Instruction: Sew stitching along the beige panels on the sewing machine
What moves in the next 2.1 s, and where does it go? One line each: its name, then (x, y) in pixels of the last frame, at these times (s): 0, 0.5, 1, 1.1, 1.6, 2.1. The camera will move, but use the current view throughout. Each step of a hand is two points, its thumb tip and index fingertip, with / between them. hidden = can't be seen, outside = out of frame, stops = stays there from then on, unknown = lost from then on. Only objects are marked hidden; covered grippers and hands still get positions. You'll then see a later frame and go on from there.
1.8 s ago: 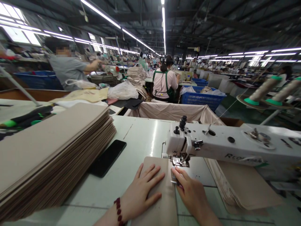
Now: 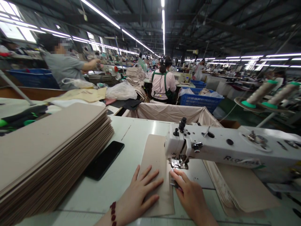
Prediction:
beige fabric panel: (157, 167) (156, 155) (155, 146) (155, 145) (156, 140) (155, 141)
left hand: (157, 196)/(164, 180) (157, 204)/(166, 187) (163, 191)/(167, 171) (163, 187)/(167, 168) (164, 180)/(166, 161) (164, 180)/(166, 161)

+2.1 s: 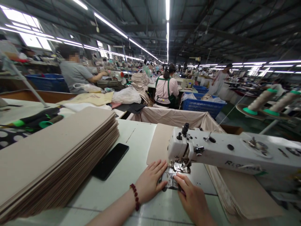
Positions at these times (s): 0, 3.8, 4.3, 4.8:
beige fabric panel: (159, 144) (56, 143) (60, 140) (60, 140)
beige fabric panel: (248, 191) hidden hidden (169, 208)
left hand: (167, 182)/(169, 164) (50, 121)/(34, 130) outside/(160, 204) (155, 217)/(164, 196)

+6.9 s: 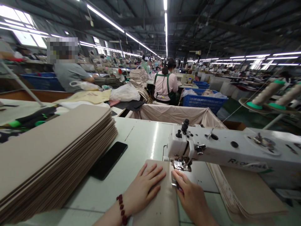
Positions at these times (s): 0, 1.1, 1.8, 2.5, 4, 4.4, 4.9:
beige fabric panel: (159, 198) (158, 183) (159, 167) (158, 155) (158, 143) (153, 170) (131, 212)
purple thread snips: hidden hidden (181, 189) hidden hidden (179, 188) (205, 213)
right hand: (184, 189)/(173, 171) (184, 189)/(172, 173) (185, 189)/(172, 173) (185, 190)/(173, 173) (184, 189)/(172, 175) (183, 190)/(172, 175) (198, 206)/(190, 196)

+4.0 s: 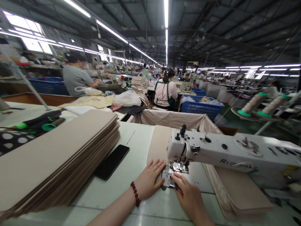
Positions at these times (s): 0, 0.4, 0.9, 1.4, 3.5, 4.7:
beige fabric panel: (159, 146) (154, 171) (133, 209) (143, 204) outside (171, 210)
purple thread snips: hidden (178, 187) (201, 209) outside outside outside
left hand: (164, 180)/(168, 163) (157, 167)/(159, 161) (137, 210)/(154, 196) outside (108, 197)/(112, 197) (125, 225)/outside
right hand: (182, 189)/(171, 176) (182, 190)/(172, 176) (194, 202)/(187, 195) outside outside outside

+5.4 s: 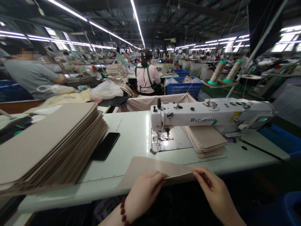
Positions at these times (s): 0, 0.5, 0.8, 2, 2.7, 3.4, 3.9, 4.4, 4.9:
beige fabric panel: (158, 171) (169, 218) (166, 221) outside outside outside outside outside outside
purple thread snips: (199, 192) (194, 208) (192, 205) (188, 208) (185, 209) (186, 198) (188, 189) (182, 202) (182, 214)
left hand: (164, 181)/(170, 180) (167, 208)/(175, 196) (169, 217)/(175, 200) (164, 203)/(169, 205) (167, 215)/(174, 204) (166, 210)/(168, 213) (161, 212)/(168, 207) (165, 216)/(168, 214) (163, 210)/(165, 214)
right hand: (197, 174)/(193, 171) (177, 209)/(176, 212) (176, 206)/(175, 211) (172, 208)/(173, 211) (172, 211)/(177, 217) (178, 202)/(180, 208) (184, 196)/(185, 200) (172, 208)/(175, 214) (167, 215)/(171, 221)

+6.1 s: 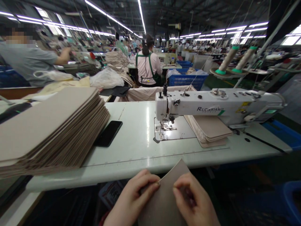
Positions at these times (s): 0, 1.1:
beige fabric panel: (164, 204) (150, 213)
purple thread snips: (189, 196) (170, 191)
left hand: (158, 185)/(162, 187) (164, 190)/(163, 191)
right hand: (177, 190)/(177, 190) (169, 197)/(172, 198)

